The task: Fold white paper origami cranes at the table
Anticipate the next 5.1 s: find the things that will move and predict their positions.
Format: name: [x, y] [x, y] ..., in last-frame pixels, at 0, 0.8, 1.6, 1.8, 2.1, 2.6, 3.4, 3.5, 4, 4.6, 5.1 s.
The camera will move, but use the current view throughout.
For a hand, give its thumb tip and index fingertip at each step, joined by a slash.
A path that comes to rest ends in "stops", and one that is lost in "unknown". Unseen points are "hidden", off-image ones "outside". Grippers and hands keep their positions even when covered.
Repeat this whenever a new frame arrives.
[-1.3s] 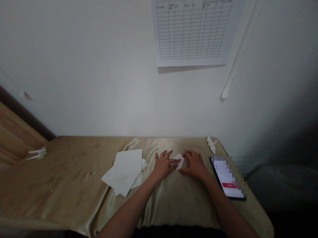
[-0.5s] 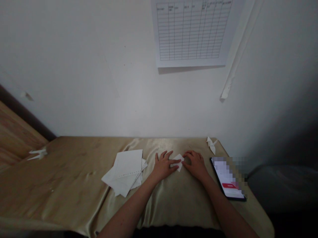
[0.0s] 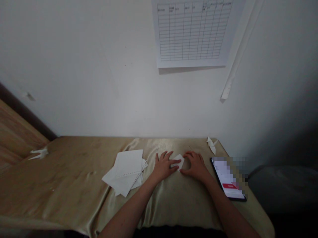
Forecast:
right hand: [182, 170]/[183, 157] [184, 160]/[184, 157] [186, 158]/[184, 157] [185, 160]/[184, 157] [183, 166]/[183, 157] [180, 173]/[183, 156] [187, 169]/[181, 160] [187, 169]/[181, 161] [181, 167]/[181, 164] [182, 162]/[181, 163] [182, 162]/[185, 162]

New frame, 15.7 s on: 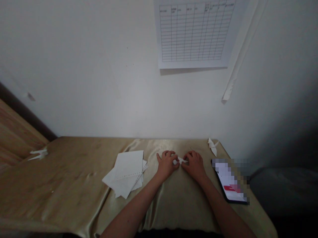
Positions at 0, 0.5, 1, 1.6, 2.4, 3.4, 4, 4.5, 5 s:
left hand: [179, 165]/[178, 162] [177, 166]/[178, 161] [175, 166]/[177, 161] [172, 162]/[175, 158] [175, 165]/[176, 157] [173, 160]/[175, 158] [175, 165]/[175, 160] [178, 172]/[175, 160] [180, 176]/[175, 160]
right hand: [184, 163]/[184, 159] [186, 162]/[183, 159] [189, 161]/[183, 159] [186, 164]/[184, 164] [182, 165]/[179, 155] [184, 164]/[180, 158] stops

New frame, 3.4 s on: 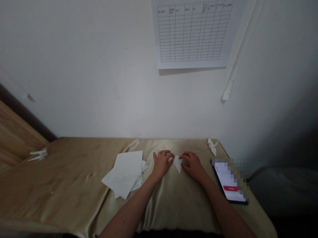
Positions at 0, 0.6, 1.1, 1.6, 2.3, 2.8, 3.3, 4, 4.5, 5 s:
left hand: [173, 161]/[174, 158] [174, 165]/[175, 160] [178, 172]/[175, 161] [180, 177]/[175, 160] [175, 166]/[174, 159] [173, 161]/[174, 159] [175, 165]/[174, 160] [180, 176]/[175, 161] [176, 170]/[175, 161] [173, 162]/[174, 161]

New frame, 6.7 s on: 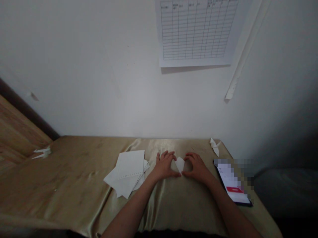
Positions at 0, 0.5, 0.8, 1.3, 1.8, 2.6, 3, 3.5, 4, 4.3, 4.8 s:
left hand: [179, 178]/[176, 162] [178, 169]/[178, 158] stops
right hand: [185, 173]/[184, 161] [184, 164]/[184, 161] [184, 163]/[184, 161] [183, 161]/[183, 160] [184, 162]/[183, 162] [185, 164]/[180, 164] [183, 166]/[181, 163] stops

